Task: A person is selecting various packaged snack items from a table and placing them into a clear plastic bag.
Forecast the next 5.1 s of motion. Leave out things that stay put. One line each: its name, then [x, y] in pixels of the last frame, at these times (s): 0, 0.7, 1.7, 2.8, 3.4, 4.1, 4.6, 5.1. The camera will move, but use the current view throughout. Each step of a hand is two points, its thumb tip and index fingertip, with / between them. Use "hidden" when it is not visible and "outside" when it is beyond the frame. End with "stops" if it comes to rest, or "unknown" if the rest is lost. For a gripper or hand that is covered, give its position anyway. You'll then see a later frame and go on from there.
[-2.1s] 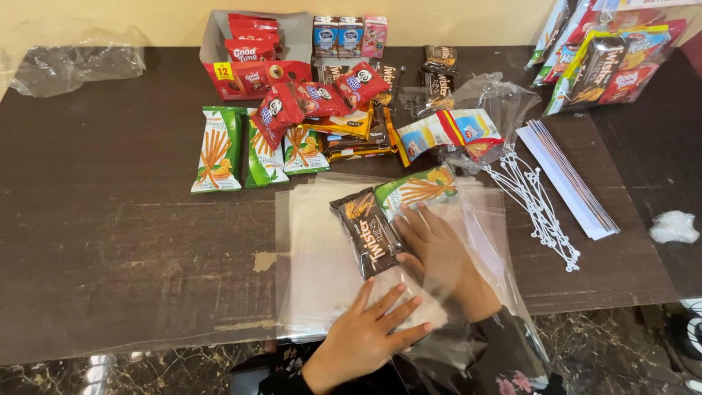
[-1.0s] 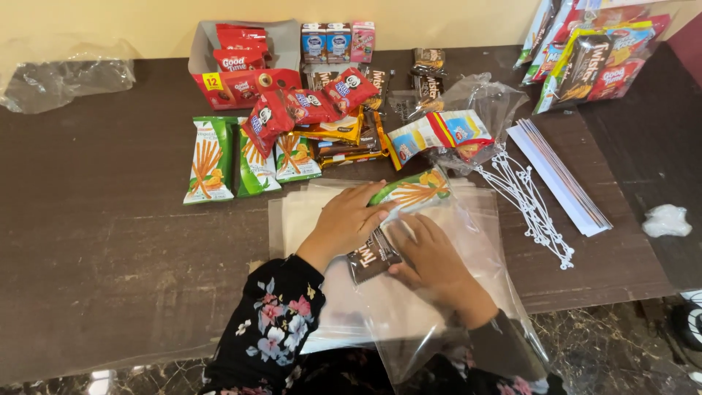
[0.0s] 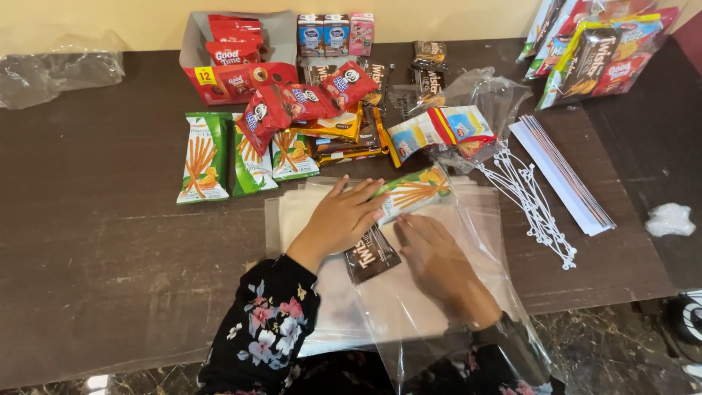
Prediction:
clear plastic bag: [439, 283] [439, 283] [438, 281] [431, 285] [434, 266] [427, 269] stops
dark brown Twister snack pack: [362, 246] [362, 246] [360, 241] [367, 244] [353, 241] [354, 233] [355, 236] [364, 241]
green and white biscuit stick pack: [411, 193] [410, 192] [411, 192] [424, 202] [394, 185] stops
left hand: [381, 215]/[393, 195] [384, 218]/[394, 209] [400, 235]/[406, 207] [407, 243]/[409, 206] [394, 225]/[387, 189] [401, 250]/[403, 211] [399, 251]/[404, 217] [368, 226]/[357, 186]
right hand: [403, 250]/[397, 225] [396, 254]/[380, 227] [417, 241]/[434, 205] [462, 373]/[472, 332] [473, 311]/[474, 266] [583, 357]/[572, 341] [524, 246]/[511, 230] [531, 234]/[519, 222]

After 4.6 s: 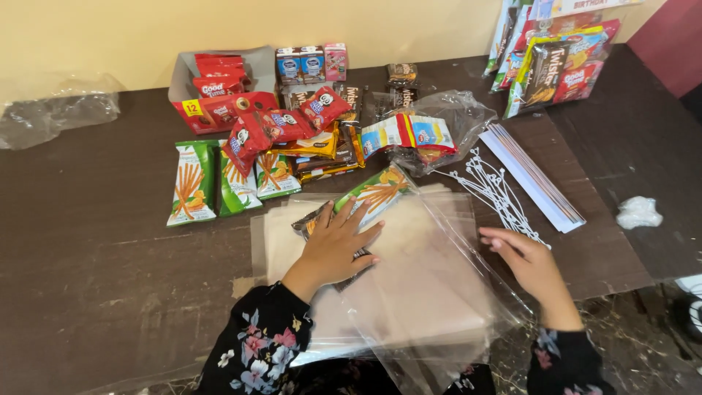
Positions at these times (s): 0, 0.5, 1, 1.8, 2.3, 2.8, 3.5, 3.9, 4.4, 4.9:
small pink milk carton: [336, 61] [336, 61] [336, 61] [336, 61] [336, 61] [338, 56] [368, 67] [437, 274] [469, 348] [498, 282]
left hand: [378, 258]/[382, 225] [345, 234]/[334, 198] [353, 267]/[328, 217] [335, 232]/[324, 195] [320, 87]/[315, 62] [335, 57]/[336, 47] [368, 85]/[366, 63] [440, 288]/[435, 264] [466, 358]/[468, 330] outside/[456, 335]
right hand: [496, 245]/[484, 231] [503, 232]/[490, 223] [501, 237]/[489, 226] [494, 236]/[484, 226] [488, 239]/[479, 230] [483, 240]/[474, 232] [489, 236]/[478, 227] [506, 280]/[499, 240] [459, 363]/[470, 300] [508, 293]/[519, 263]

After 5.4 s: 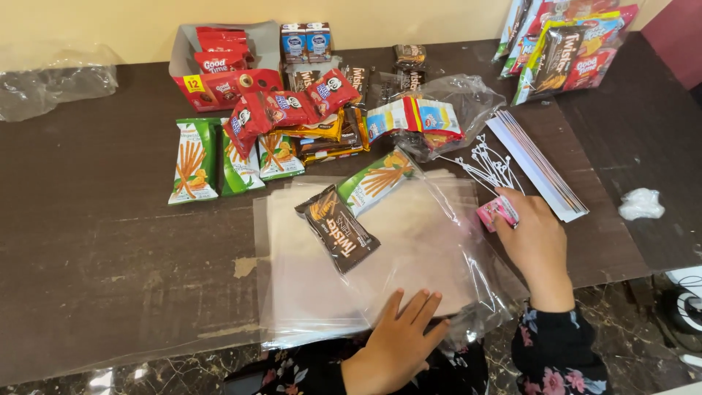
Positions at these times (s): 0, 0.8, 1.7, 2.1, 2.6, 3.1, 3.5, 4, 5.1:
small pink milk carton: [497, 213] [559, 260] [486, 193] stops
strip of red Hello Panda packets: [291, 108] [291, 108] [291, 108] [291, 108] [291, 108] [291, 108] [291, 108] [290, 94] [288, 92]
left hand: [424, 365]/[445, 320] [467, 336]/[476, 300] [475, 339]/[480, 319] [396, 291]/[403, 265] [353, 245]/[351, 224] [354, 243]/[352, 223] [341, 226]/[346, 209] [330, 144]/[325, 118] [301, 135]/[283, 113]
right hand: [500, 217]/[501, 188] [561, 268]/[580, 250] [489, 206]/[497, 168] [487, 235]/[503, 200] [455, 273]/[453, 250] [524, 244]/[513, 247] stops

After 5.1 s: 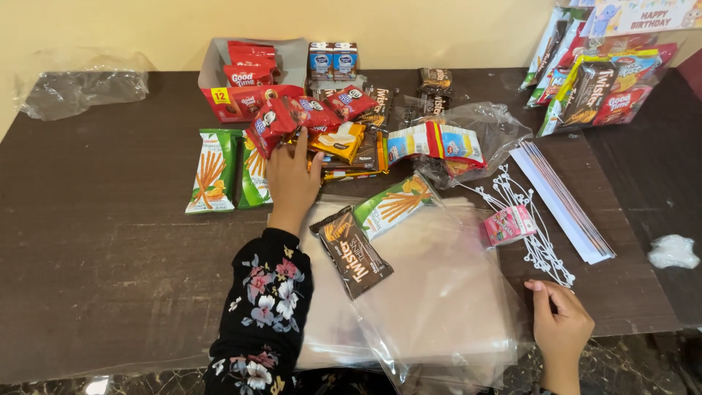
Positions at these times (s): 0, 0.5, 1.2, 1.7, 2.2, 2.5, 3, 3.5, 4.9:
yellow Nabati wafer pack: [335, 140] [327, 147] [356, 219] [507, 351] outside outside [518, 365] [474, 311] [425, 251]
left hand: [320, 155]/[304, 131] [301, 159]/[302, 142] [324, 213]/[331, 198] [468, 354]/[474, 321] [462, 375]/[473, 351] outside/[481, 354] outside/[501, 363] outside/[500, 357] outside/[511, 365]
right hand: [539, 283]/[528, 283] [539, 282]/[528, 283] [549, 291]/[536, 288] [521, 346]/[526, 321] outside/[600, 385] outside [533, 382]/[537, 350] [495, 363]/[500, 353] [422, 296]/[425, 259]

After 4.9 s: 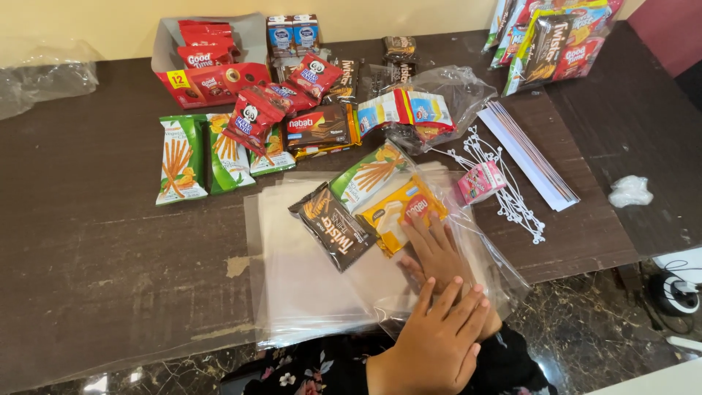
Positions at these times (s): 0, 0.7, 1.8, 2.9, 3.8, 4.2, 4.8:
left hand: [476, 349]/[488, 305] [479, 349]/[479, 290] [371, 212]/[379, 190] [366, 206]/[369, 183] [369, 211]/[374, 185] stops
right hand: [403, 257]/[403, 222] [391, 253]/[397, 213] [385, 256]/[394, 207] [390, 251]/[389, 219] [385, 248]/[397, 212] [389, 246]/[404, 207] [403, 261]/[422, 222]

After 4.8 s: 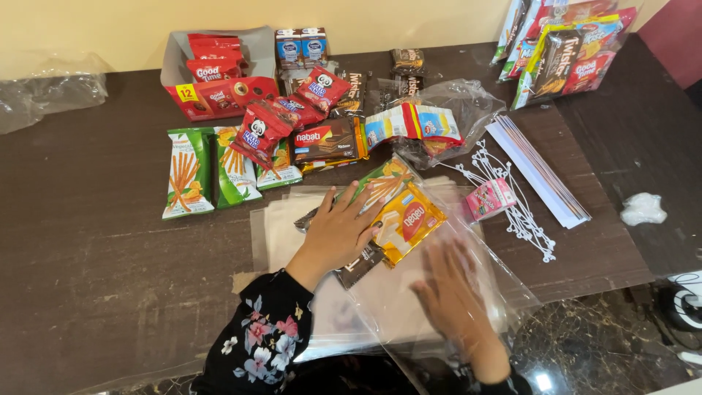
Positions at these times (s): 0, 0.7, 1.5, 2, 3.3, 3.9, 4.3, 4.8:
small pink milk carton: [489, 199] [489, 199] [553, 233] [559, 390] [515, 340] [490, 318] [450, 259] [434, 225]
left hand: [376, 228]/[383, 199] [375, 224]/[379, 192] [341, 204]/[342, 178] outside/[504, 333] [487, 331]/[495, 326] [495, 328]/[498, 329] [501, 331]/[505, 328] [500, 337]/[503, 331]
right hand: [413, 279]/[431, 239] [549, 282]/[546, 256] [542, 255]/[564, 227] outside/[565, 367] [516, 376]/[527, 335] [479, 350]/[501, 310] [453, 323]/[470, 287] [427, 252]/[451, 224]

